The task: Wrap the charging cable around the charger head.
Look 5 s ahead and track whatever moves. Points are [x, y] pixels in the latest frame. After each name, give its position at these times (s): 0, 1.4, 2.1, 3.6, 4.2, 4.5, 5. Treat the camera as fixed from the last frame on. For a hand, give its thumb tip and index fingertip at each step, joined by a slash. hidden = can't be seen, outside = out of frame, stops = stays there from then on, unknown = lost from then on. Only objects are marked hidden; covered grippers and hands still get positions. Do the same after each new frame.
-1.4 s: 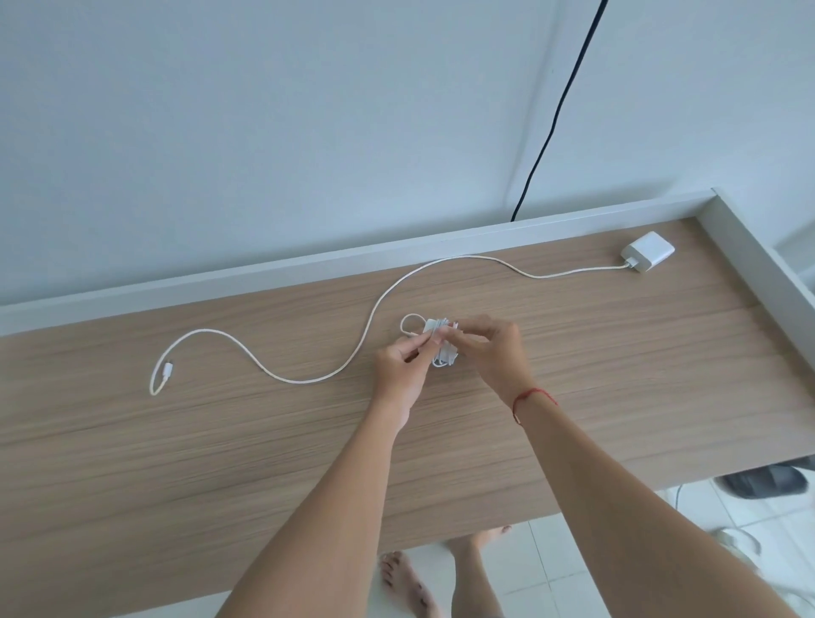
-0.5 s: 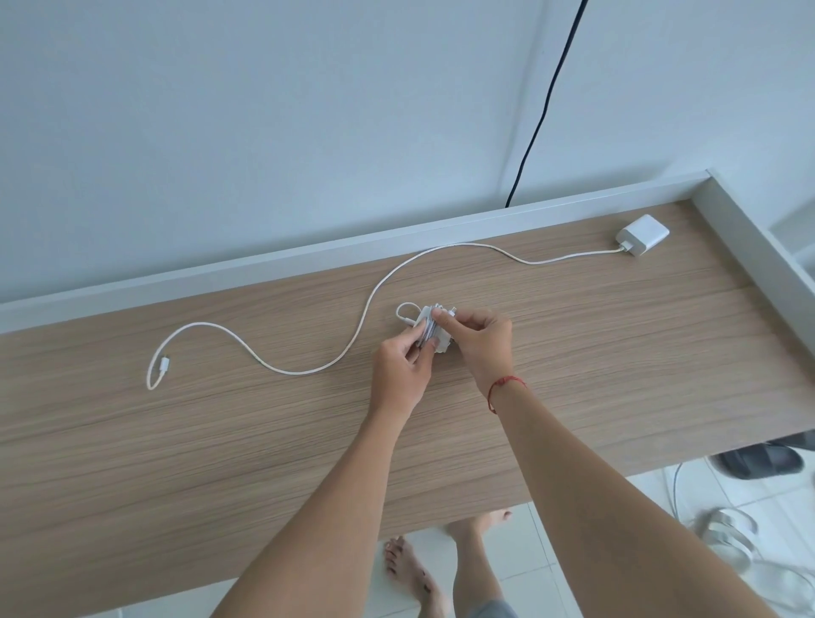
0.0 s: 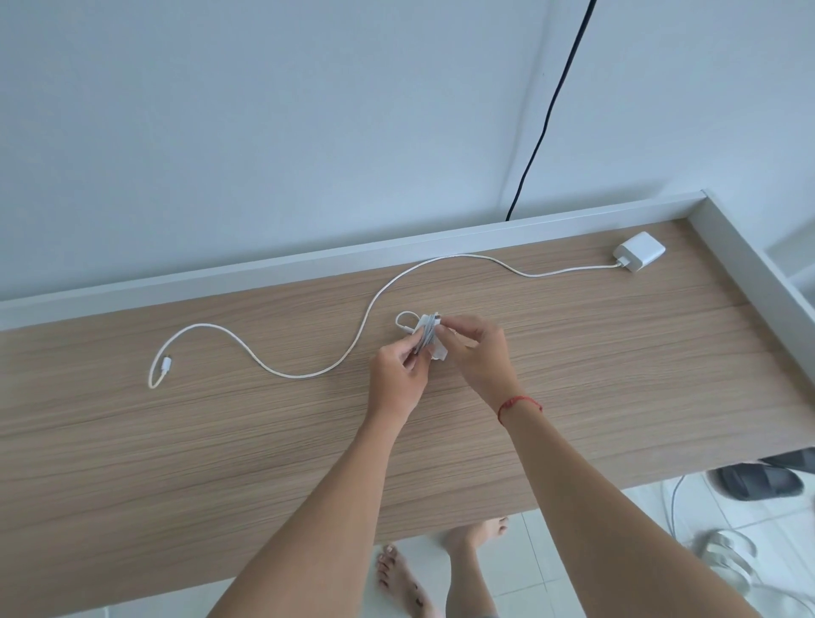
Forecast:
left hand: [427, 350]/[425, 328] [412, 331]/[425, 325] [411, 319]/[416, 323] [430, 336]/[430, 325] [427, 334]/[428, 326] [429, 339]/[428, 329] [428, 331]/[426, 334]
right hand: [438, 328]/[432, 324] [423, 317]/[420, 315] [428, 322]/[429, 334] [426, 322]/[425, 324] [424, 316]/[421, 323] [424, 317]/[426, 321] [438, 332]/[432, 313]

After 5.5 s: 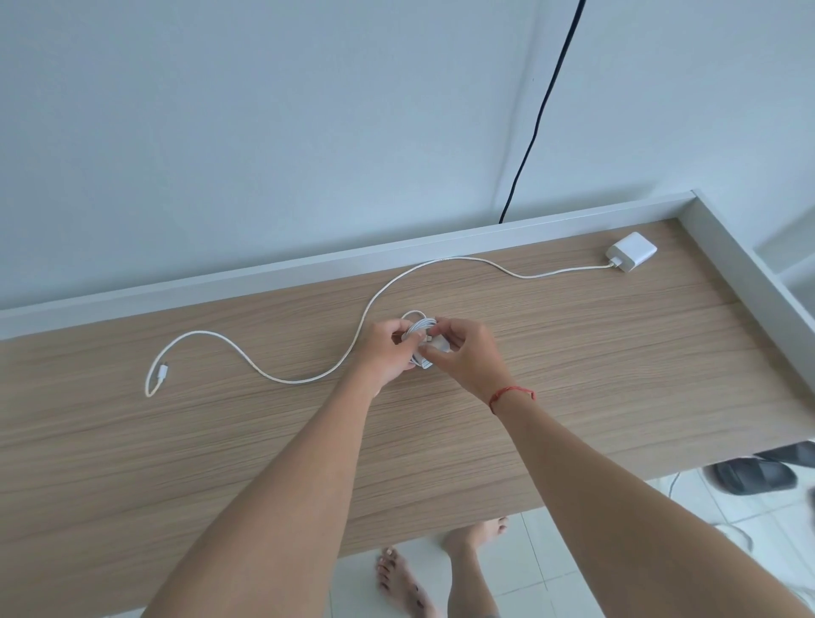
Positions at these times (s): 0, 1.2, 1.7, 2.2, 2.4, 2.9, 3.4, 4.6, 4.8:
white charger with cable: [427, 344] [423, 339] [431, 343] [435, 345] [437, 344] [437, 342] [435, 341] [452, 343] [446, 343]
left hand: [421, 332]/[423, 334] [412, 328]/[411, 323] [422, 340]/[421, 336] [436, 343]/[431, 333] [438, 344]/[431, 331] [429, 337]/[424, 335] [423, 339]/[419, 333] [444, 349]/[446, 339] [436, 348]/[444, 341]
right hand: [422, 351]/[425, 341] [418, 349]/[421, 350] [435, 355]/[441, 336] [442, 348]/[443, 335] [444, 348]/[447, 334] [439, 347]/[438, 339] [452, 361]/[443, 362] [456, 361]/[446, 316] [454, 359]/[437, 316]

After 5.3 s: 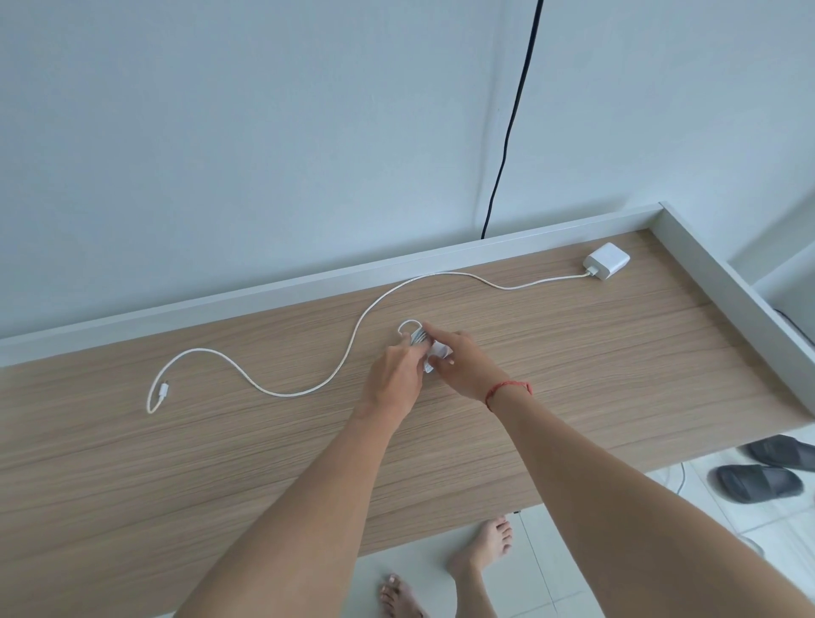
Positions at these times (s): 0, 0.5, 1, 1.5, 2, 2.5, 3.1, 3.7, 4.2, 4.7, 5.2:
white charger with cable: [432, 350] [434, 351] [432, 351] [429, 345] [424, 348] [423, 346] [421, 345] [434, 348] [616, 347] [668, 353] [663, 356]
left hand: [422, 348]/[434, 338] [416, 351]/[429, 343] [412, 350]/[421, 340] [413, 352]/[418, 348] [412, 357]/[406, 350] [405, 343]/[405, 342] [406, 324]/[400, 335] [416, 325]/[426, 351] [620, 332]/[626, 340] [645, 344]/[652, 342] [640, 350]/[642, 349]
right hand: [436, 359]/[423, 326] [432, 360]/[415, 330] [438, 358]/[422, 329] [433, 357]/[424, 328] [432, 357]/[422, 325] [425, 347]/[420, 326] [425, 348]/[416, 324] [441, 351]/[432, 329] [611, 344]/[606, 333] [675, 354]/[664, 337] [689, 357]/[659, 328]

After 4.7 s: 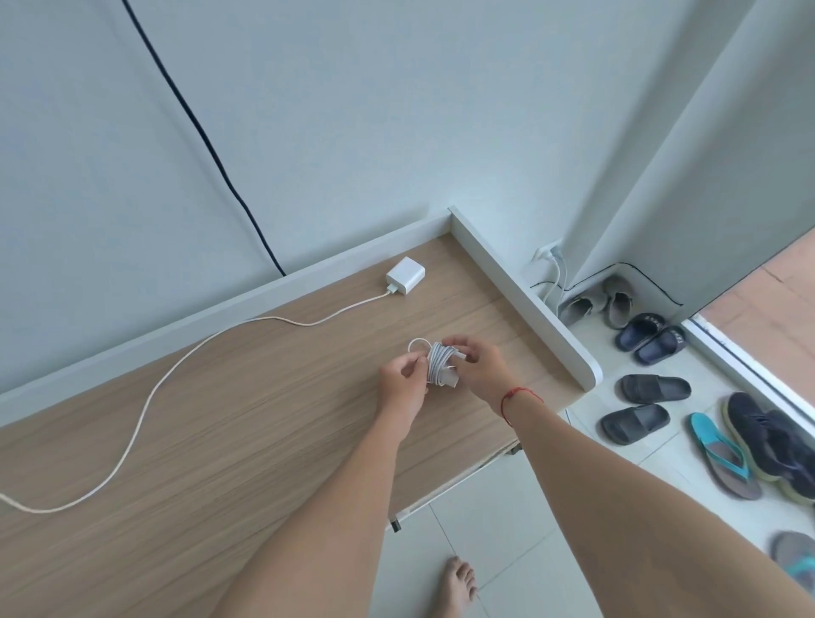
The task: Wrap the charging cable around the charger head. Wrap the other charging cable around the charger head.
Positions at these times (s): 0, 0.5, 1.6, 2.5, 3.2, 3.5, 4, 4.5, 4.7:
white charger with cable: [405, 275] [405, 275] [405, 275] [356, 257] outside outside outside outside outside
left hand: [423, 360]/[432, 355] [419, 366]/[426, 364] [386, 288]/[375, 272] [374, 273]/[355, 272] outside outside outside outside outside
right hand: [454, 362]/[440, 348] [464, 363]/[445, 336] [427, 291]/[419, 273] [390, 280]/[380, 275] [31, 359]/[57, 371] outside outside outside outside

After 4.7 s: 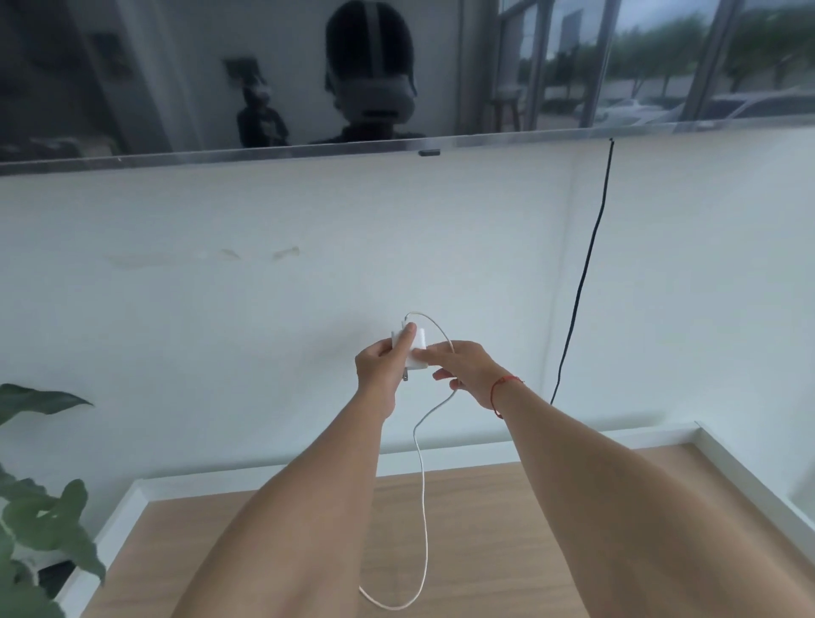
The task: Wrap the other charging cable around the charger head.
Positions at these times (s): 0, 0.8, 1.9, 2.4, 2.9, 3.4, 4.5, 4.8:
white charger with cable: [410, 348] [442, 337] [435, 331] [436, 333] [440, 341] [422, 353] [442, 308] [442, 301]
left hand: [414, 327]/[415, 350] [442, 341]/[431, 342] [437, 341]/[440, 330] [435, 337]/[438, 325] [442, 347]/[450, 337] [422, 344]/[424, 343] [439, 299]/[445, 309] [439, 292]/[445, 296]
right hand: [415, 351]/[425, 361] [449, 319]/[444, 342] [438, 357]/[432, 361] [431, 357]/[423, 361] [426, 365]/[419, 373] [451, 344]/[461, 365] [436, 326]/[427, 333] [441, 320]/[434, 327]

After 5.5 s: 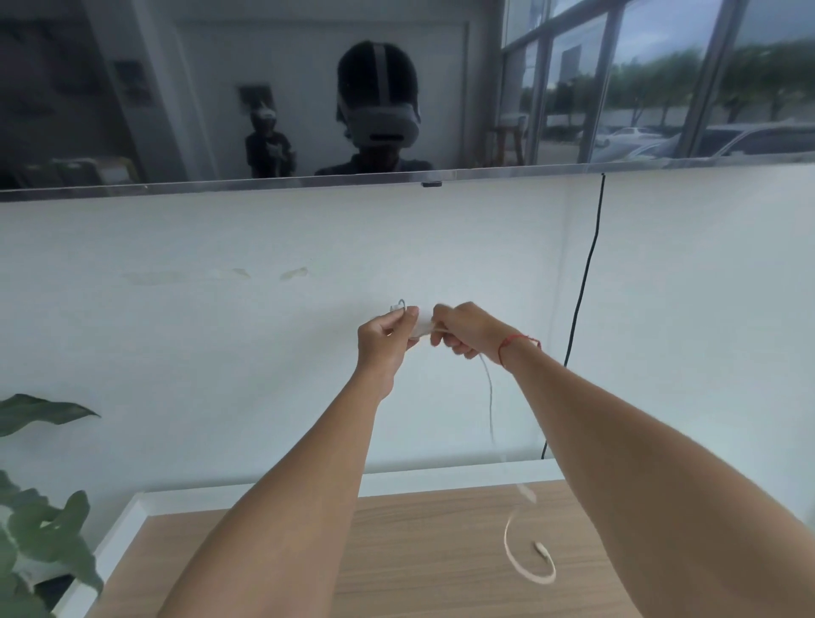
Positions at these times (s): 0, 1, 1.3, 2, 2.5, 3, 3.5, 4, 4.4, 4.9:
white charger with cable: [415, 322] [439, 274] [429, 302] [391, 316] [403, 335] [420, 311] [429, 285] [420, 307] [411, 312] [404, 319]
left hand: [414, 310]/[419, 316] [432, 267]/[439, 266] [428, 294]/[434, 306] [395, 311]/[396, 316] [394, 311]/[403, 329] [414, 296]/[420, 307] [423, 271]/[432, 283] [416, 292]/[423, 303] [411, 302]/[413, 314] [398, 295]/[401, 310]
right hand: [436, 318]/[434, 345] [447, 290]/[444, 310] [426, 329]/[420, 344] [407, 328]/[403, 353] [400, 283]/[401, 293] [435, 281]/[437, 296] [428, 312]/[423, 316] [419, 336]/[408, 347] [403, 344]/[396, 360] [413, 281]/[409, 309]

